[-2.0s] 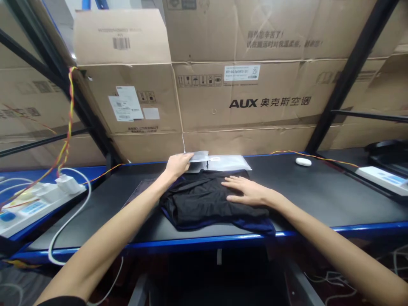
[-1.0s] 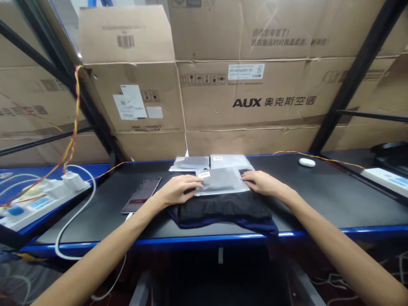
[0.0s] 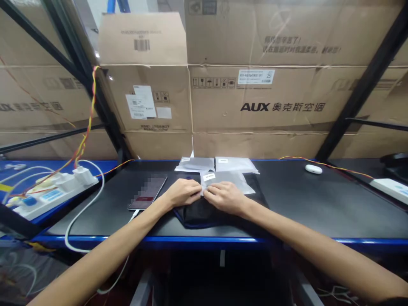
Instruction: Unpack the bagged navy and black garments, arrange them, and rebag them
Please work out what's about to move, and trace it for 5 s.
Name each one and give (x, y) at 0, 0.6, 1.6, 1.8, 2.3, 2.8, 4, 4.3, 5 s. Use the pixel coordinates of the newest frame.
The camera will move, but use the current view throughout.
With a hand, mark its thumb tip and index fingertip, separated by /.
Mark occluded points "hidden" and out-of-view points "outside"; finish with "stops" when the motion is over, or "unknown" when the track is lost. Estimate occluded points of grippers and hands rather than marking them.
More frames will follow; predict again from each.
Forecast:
translucent plastic zip bag: (228, 182) (224, 181) (224, 177) (226, 178) (228, 178) (228, 176) (237, 164) stops
black underwear garment: (228, 179) (225, 178) (226, 182) (226, 184) (226, 190) (228, 199) (240, 193) (236, 193) (249, 187)
left hand: (201, 193)/(198, 194) (198, 189)/(197, 190) (224, 192)/(229, 181) (226, 192)/(228, 178) (219, 193)/(229, 189) (206, 207)/(225, 206) (235, 199)/(240, 187) (216, 203)/(238, 188) (246, 193)/(244, 185)
right hand: (208, 195)/(208, 196) (241, 192)/(237, 192) (249, 193)/(245, 194) (249, 195)/(247, 196) (252, 190)/(254, 194) (248, 190)/(236, 187) (258, 191)/(250, 185) (259, 196)/(251, 188) (264, 187)/(254, 182)

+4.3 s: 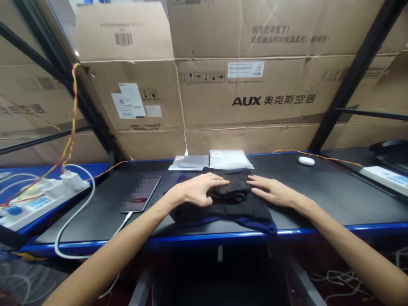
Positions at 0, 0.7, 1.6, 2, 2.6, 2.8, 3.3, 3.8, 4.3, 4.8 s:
black underwear garment: (229, 189) (242, 182) (240, 185) (226, 186) (229, 188) (219, 186) (217, 188) (217, 188) (216, 196) (222, 195)
left hand: (210, 200)/(231, 183) (240, 188)/(238, 180) (231, 176)/(227, 180) (199, 191)/(199, 184) (217, 182)/(215, 182) (192, 171)/(192, 166) (182, 181)/(190, 172) (185, 182)/(186, 181) (174, 206)/(181, 212) (197, 186)/(204, 181)
right hand: (253, 191)/(246, 183) (258, 181)/(248, 177) (253, 188)/(246, 178) (254, 187)/(247, 178) (251, 195)/(243, 183) (251, 195)/(243, 183) (252, 194)/(244, 187) (252, 191)/(250, 191) (262, 204)/(253, 208) (253, 187)/(246, 182)

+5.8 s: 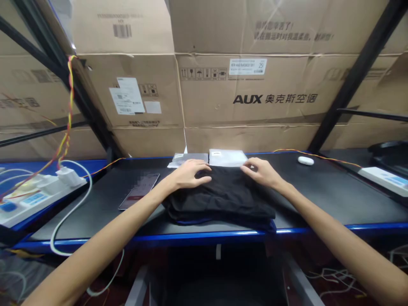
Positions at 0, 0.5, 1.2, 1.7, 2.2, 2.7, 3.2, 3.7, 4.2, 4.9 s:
translucent plastic zip bag: (189, 159) (189, 159) (189, 159) (190, 159) (212, 163) (224, 174) (224, 173) (220, 172) (220, 173) (217, 171)
black underwear garment: (192, 157) (192, 157) (192, 157) (195, 158) (216, 161) (224, 173) (225, 171) (221, 169) stops
left hand: (210, 179)/(212, 172) (210, 198)/(216, 180) (202, 175)/(204, 170) (193, 165)/(199, 159) (214, 166)/(222, 156) (202, 182)/(219, 170) (197, 183)/(201, 183) (197, 184)/(200, 184) stops
right hand: (242, 169)/(242, 171) (229, 199)/(221, 180) (229, 198)/(222, 180) (229, 197)/(222, 180) (239, 183)/(235, 172) (243, 185)/(237, 179) (249, 180)/(239, 176) (216, 188)/(210, 186) (204, 183)/(208, 188) (218, 182)/(219, 186)

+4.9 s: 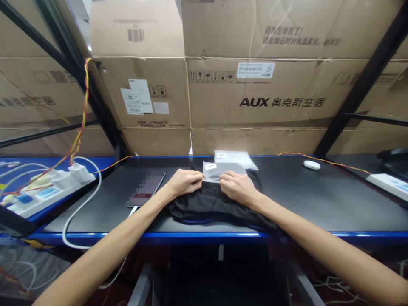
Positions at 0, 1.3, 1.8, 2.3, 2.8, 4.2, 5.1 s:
translucent plastic zip bag: (226, 172) (222, 167) (225, 167) (230, 167) (227, 168) (234, 158) (234, 158)
black underwear garment: (227, 169) (223, 170) (226, 173) (225, 177) (227, 194) (236, 189) (245, 181)
left hand: (200, 181)/(201, 183) (217, 178)/(224, 170) (222, 180)/(230, 167) (213, 175)/(227, 172) (197, 197)/(221, 195) (224, 192)/(228, 184) (238, 178)/(235, 174)
right hand: (223, 183)/(223, 187) (242, 179)/(242, 182) (242, 181)/(241, 183) (246, 177)/(247, 181) (248, 179)/(245, 175) (251, 182)/(245, 177) (261, 181)/(252, 177)

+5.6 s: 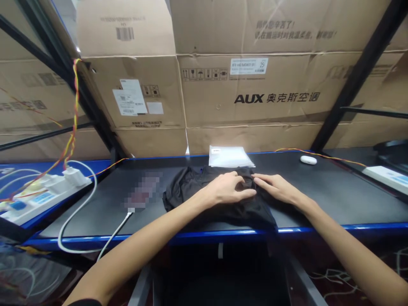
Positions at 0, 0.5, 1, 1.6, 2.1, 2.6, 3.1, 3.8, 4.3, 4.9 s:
black underwear garment: (242, 186) (235, 181) (225, 185) (226, 188) (214, 187) (217, 187) (217, 189) (219, 193) (223, 192) (222, 190)
left hand: (254, 194)/(244, 188) (226, 169)/(226, 165) (203, 183)/(204, 182) (215, 180)/(214, 182) (174, 180)/(177, 177) (192, 180)/(194, 176) (188, 177)/(188, 177) (193, 183)/(197, 182) (206, 172)/(209, 172) (202, 164)/(205, 162)
right hand: (255, 180)/(248, 178) (253, 187)/(247, 176) (254, 187)/(247, 177) (254, 187)/(247, 177) (255, 187)/(247, 177) (253, 185)/(246, 182) (254, 189)/(251, 189) (257, 184)/(254, 182) (253, 169)/(250, 171) (248, 166)/(251, 165)

